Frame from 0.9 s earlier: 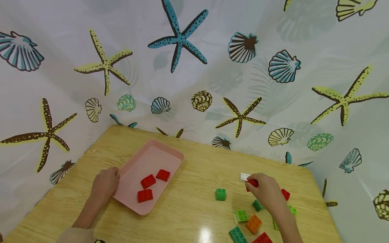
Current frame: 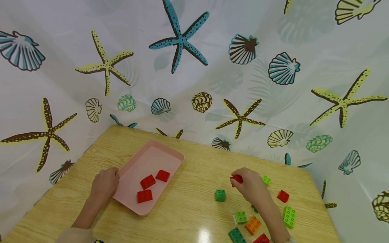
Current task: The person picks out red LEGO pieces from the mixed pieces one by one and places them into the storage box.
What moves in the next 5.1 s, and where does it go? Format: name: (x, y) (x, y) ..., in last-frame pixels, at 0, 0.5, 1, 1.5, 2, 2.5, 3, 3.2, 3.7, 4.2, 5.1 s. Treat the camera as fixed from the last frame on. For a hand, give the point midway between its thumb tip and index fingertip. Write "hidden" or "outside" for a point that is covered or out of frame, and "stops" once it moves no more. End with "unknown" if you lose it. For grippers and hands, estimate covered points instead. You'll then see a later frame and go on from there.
small red square LEGO brick: (236, 180) (229, 174) (224, 170) (219, 170) (211, 169) (201, 168) (193, 168) (189, 168) (183, 164) (175, 164) (172, 165)
right hand: (231, 176) (225, 171) (219, 168) (214, 168) (207, 168) (197, 167) (190, 167) (187, 166) (181, 161) (174, 162) (171, 163)

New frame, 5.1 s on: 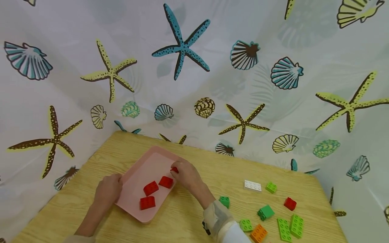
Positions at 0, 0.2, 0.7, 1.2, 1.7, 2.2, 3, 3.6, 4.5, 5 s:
right hand: (174, 168) (174, 168) (174, 169) (172, 170) (172, 169) (172, 169) (172, 171) (172, 169) (180, 167) (183, 172)

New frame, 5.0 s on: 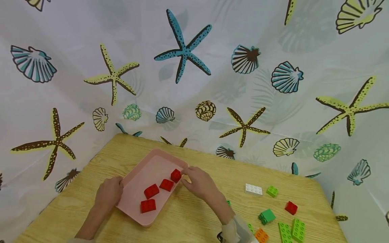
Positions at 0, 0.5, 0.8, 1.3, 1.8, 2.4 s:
right hand: (184, 175) (188, 180) (192, 182) (200, 188) (207, 193) (219, 201)

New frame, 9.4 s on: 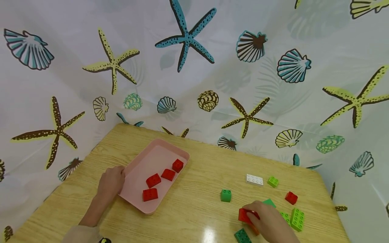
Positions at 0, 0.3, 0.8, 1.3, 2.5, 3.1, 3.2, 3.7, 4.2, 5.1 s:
long red rectangular LEGO brick: (247, 216) (241, 209) (227, 200) (215, 193) (193, 182) (181, 174) (178, 172) (166, 170) (156, 167) (148, 169)
right hand: (243, 209) (237, 202) (224, 193) (213, 186) (193, 176) (181, 170) (179, 169) (167, 165) (158, 161) (151, 164)

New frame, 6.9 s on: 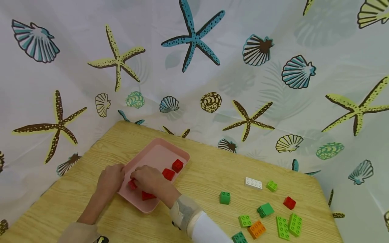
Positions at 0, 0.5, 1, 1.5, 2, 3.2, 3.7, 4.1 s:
right hand: (139, 179) (137, 179) (138, 181) (138, 176) (148, 173) (199, 166) (217, 167) (225, 170)

